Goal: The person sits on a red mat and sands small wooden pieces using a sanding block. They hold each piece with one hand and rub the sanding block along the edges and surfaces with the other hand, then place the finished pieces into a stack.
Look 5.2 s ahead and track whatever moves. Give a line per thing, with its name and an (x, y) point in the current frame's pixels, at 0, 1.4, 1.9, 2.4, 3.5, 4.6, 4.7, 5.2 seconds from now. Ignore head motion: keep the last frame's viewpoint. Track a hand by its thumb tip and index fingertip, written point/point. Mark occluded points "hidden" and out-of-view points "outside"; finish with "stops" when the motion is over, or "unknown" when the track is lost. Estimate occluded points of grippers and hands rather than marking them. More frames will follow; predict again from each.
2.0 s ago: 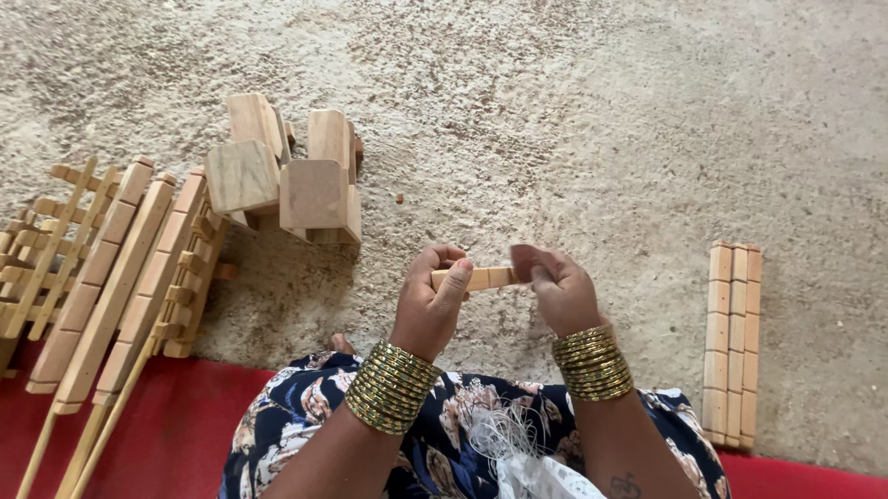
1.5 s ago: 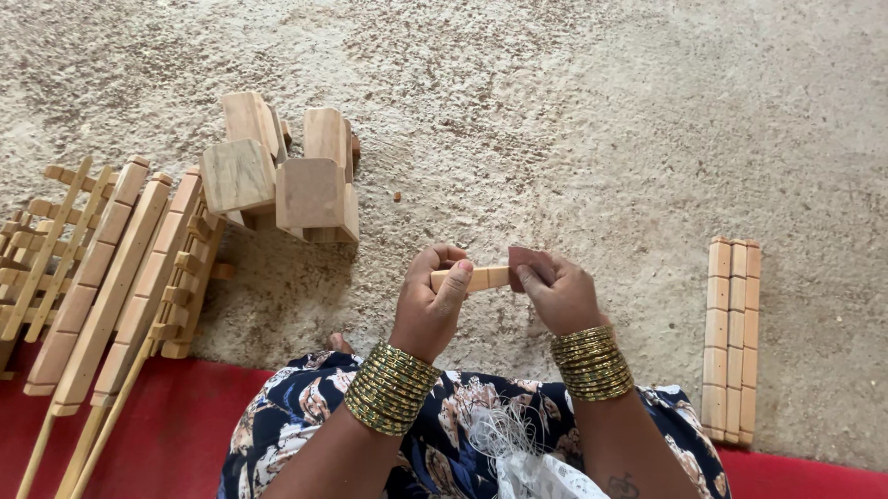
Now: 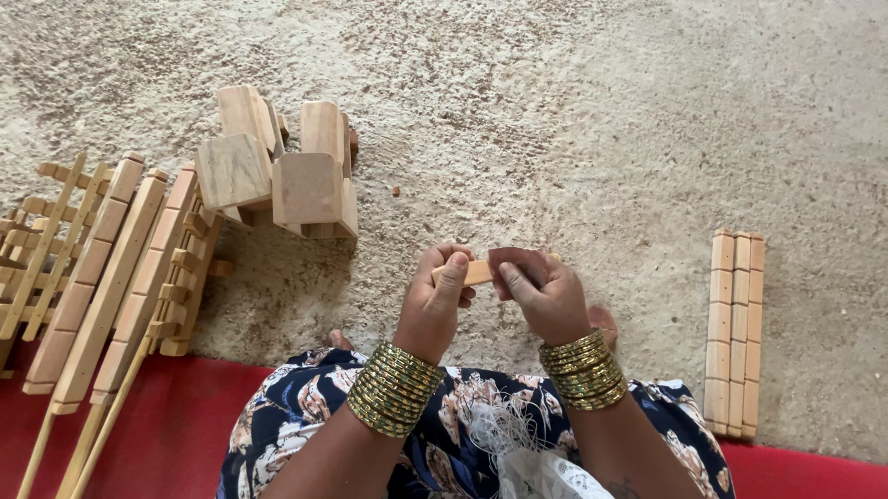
grooved wooden stick: (480, 272) (476, 283) (507, 274) (492, 266) (490, 263) (514, 271) (512, 268) (500, 270)
reddish sandpaper piece: (511, 266) (514, 277) (523, 269) (530, 263) (502, 260) hidden hidden hidden
left hand: (458, 256)/(469, 257) (447, 255)/(467, 266) (433, 245)/(448, 259) (444, 249)/(457, 250) (452, 246)/(458, 244) (449, 274)/(437, 257) (442, 269)/(428, 254) (453, 250)/(447, 250)
right hand: (507, 271)/(501, 265) (512, 283)/(501, 282) (478, 287)/(460, 252) (514, 262)/(515, 254) (475, 272)/(487, 243) (450, 285)/(460, 259) (453, 287)/(458, 258) (543, 263)/(555, 228)

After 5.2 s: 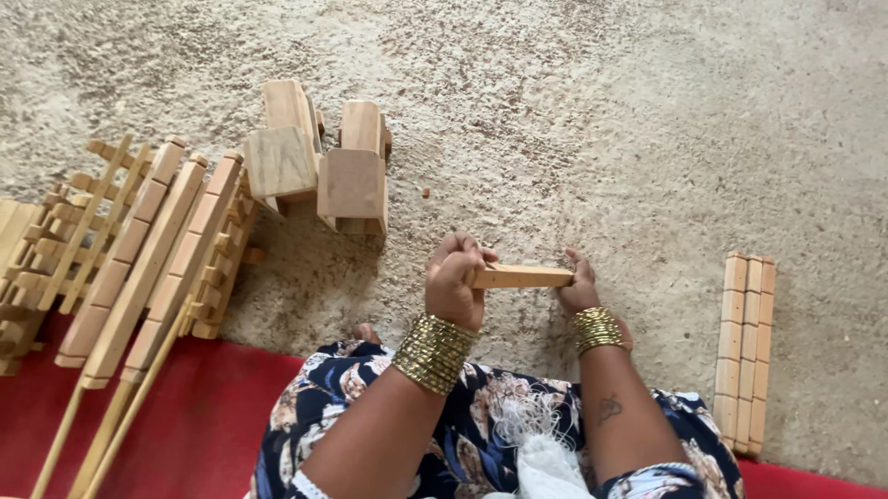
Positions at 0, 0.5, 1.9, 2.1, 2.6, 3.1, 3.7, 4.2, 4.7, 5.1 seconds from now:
grooved wooden stick: (516, 277) (526, 272) (502, 269) (509, 276) (496, 266) (500, 280) (515, 279) (516, 279) (495, 286) (496, 288)
reddish sandpaper piece: hidden hidden (537, 271) (534, 270) (526, 270) (518, 269) (522, 303) (518, 309) (525, 284) (526, 282)
left hand: (472, 255)/(466, 254) (503, 232)/(505, 235) (437, 248)/(440, 271) (453, 265)/(459, 269) (426, 233)/(421, 234) (485, 252)/(482, 259) (467, 248)/(470, 262) (463, 249)/(471, 267) (460, 245)/(470, 261) (468, 249)/(478, 265)
right hand: (551, 274)/(565, 241) (549, 280)/(550, 241) (539, 280)/(528, 267) (510, 268)/(500, 264) (518, 263)/(512, 245) (519, 271)/(518, 263) (513, 312)/(514, 316) (506, 315)/(508, 320) (514, 285)/(514, 281) (514, 278)/(515, 272)

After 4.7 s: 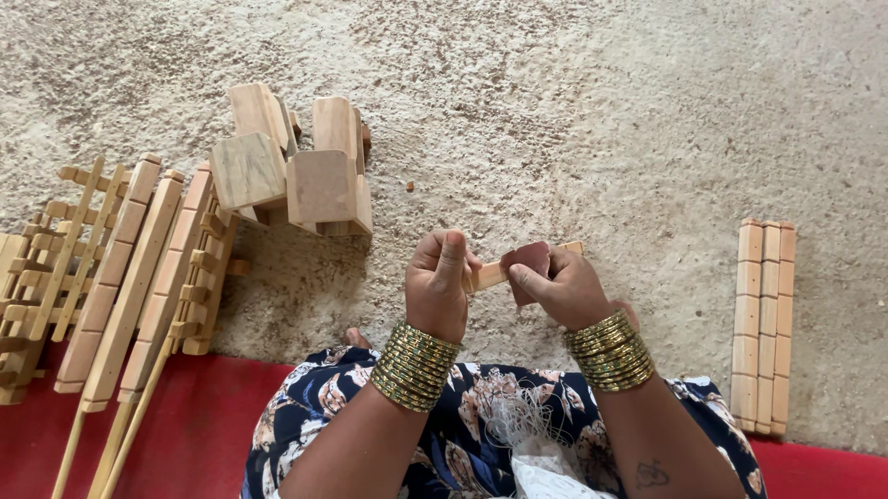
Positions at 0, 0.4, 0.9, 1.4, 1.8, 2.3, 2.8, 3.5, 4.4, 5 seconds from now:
grooved wooden stick: (493, 274) (493, 277) (496, 278) (492, 279) (520, 267) (494, 245) (527, 229) (503, 222) (494, 235) (476, 243)
reddish sandpaper piece: (527, 269) (527, 267) (529, 267) (528, 280) (510, 303) (531, 246) hidden hidden hidden hidden
left hand: (452, 235)/(465, 250) (460, 239)/(473, 254) (463, 239)/(475, 257) (451, 237)/(474, 253) (464, 244)/(485, 233) (421, 220)/(422, 224) (464, 248)/(454, 240) (472, 192)/(464, 205) (428, 200)/(433, 224) (413, 222)/(417, 220)
right hand: (515, 271)/(516, 266) (514, 264)/(516, 258) (516, 267)/(520, 259) (520, 286)/(509, 276) (496, 312)/(490, 301) (528, 250)/(525, 249) (515, 257)/(496, 228) (538, 227)/(527, 207) (556, 215)/(555, 198) (517, 230)/(515, 220)

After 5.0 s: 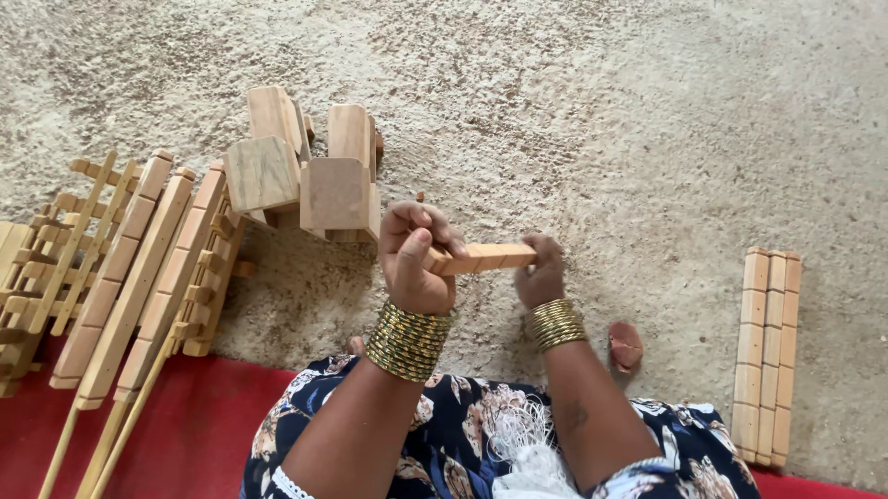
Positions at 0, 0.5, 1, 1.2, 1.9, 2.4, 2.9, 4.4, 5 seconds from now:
grooved wooden stick: (486, 256) (474, 249) (487, 251) (482, 255) (521, 268) (498, 265) (514, 265) (484, 253) (492, 246)
reddish sandpaper piece: hidden hidden hidden hidden hidden hidden hidden (528, 244) (503, 275)
left hand: (424, 232)/(428, 231) (403, 227)/(438, 236) (424, 228)/(431, 246) (444, 231)/(452, 252) (481, 260)/(478, 286) (460, 247)/(463, 274) (476, 245)/(482, 272) (452, 218)/(458, 231) (431, 213)/(448, 222)
right hand: (522, 244)/(521, 234) (470, 262)/(475, 233) (530, 257)/(518, 237) (492, 270)/(483, 237) (537, 258)/(534, 232) (505, 280)/(496, 240) (551, 262)/(553, 232) (513, 253)/(516, 252) (500, 296)/(499, 297)

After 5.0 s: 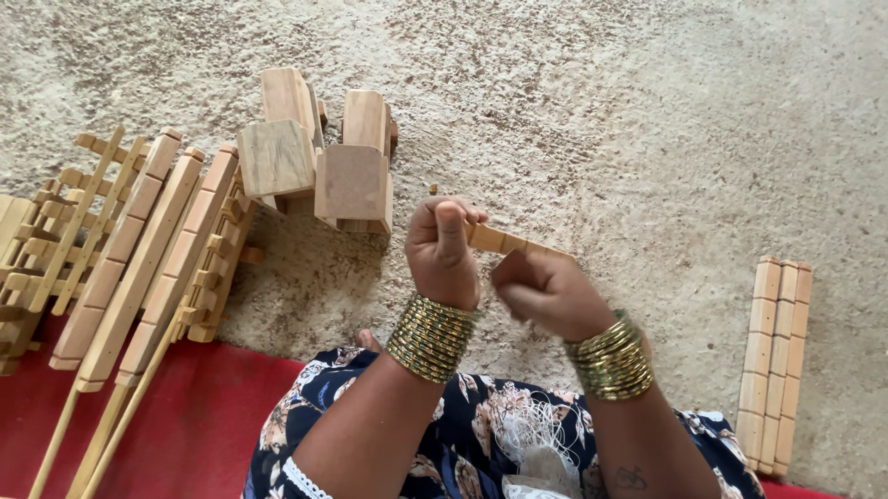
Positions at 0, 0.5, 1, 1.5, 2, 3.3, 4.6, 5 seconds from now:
grooved wooden stick: (505, 243) (492, 243) (490, 245) (486, 243) (495, 252) (515, 248) (505, 264) (500, 258)
reddish sandpaper piece: (512, 272) (563, 244) (555, 243) (555, 256) (565, 248) hidden (537, 279) (554, 255)
left hand: (446, 206)/(461, 215) (424, 203)/(422, 204) (422, 205)/(421, 202) (419, 205)/(416, 204) (428, 224)/(423, 219) (451, 190)/(472, 207) (443, 215)/(451, 242) (450, 211)/(445, 207)
right hand: (508, 292)/(507, 293) (552, 250)/(556, 255) (544, 249)/(546, 253) (540, 267)/(543, 275) (554, 253)/(557, 257) (550, 262)/(555, 244) (517, 298)/(517, 300) (538, 263)/(532, 275)

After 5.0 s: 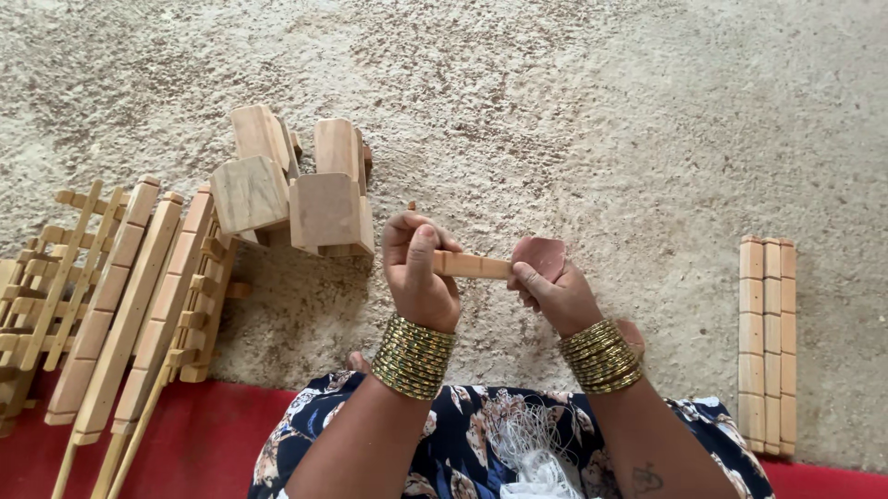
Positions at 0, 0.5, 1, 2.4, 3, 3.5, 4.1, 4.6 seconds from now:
grooved wooden stick: (480, 268) (478, 262) (476, 262) (488, 251) (492, 256) (477, 254) (485, 272) (460, 240)
left hand: (426, 227)/(421, 223) (394, 225)/(423, 239) (393, 221)/(407, 232) (409, 216)/(432, 232) (423, 239)/(441, 239) (402, 230)/(443, 245) (440, 240)/(457, 255) (433, 233)/(480, 236)
right hand: (523, 268)/(520, 280) (518, 281)/(519, 288) (542, 272)/(551, 276) (547, 271)/(531, 243) (543, 267)/(527, 247) (511, 268)/(498, 254) (471, 272)/(485, 260) (526, 252)/(535, 260)

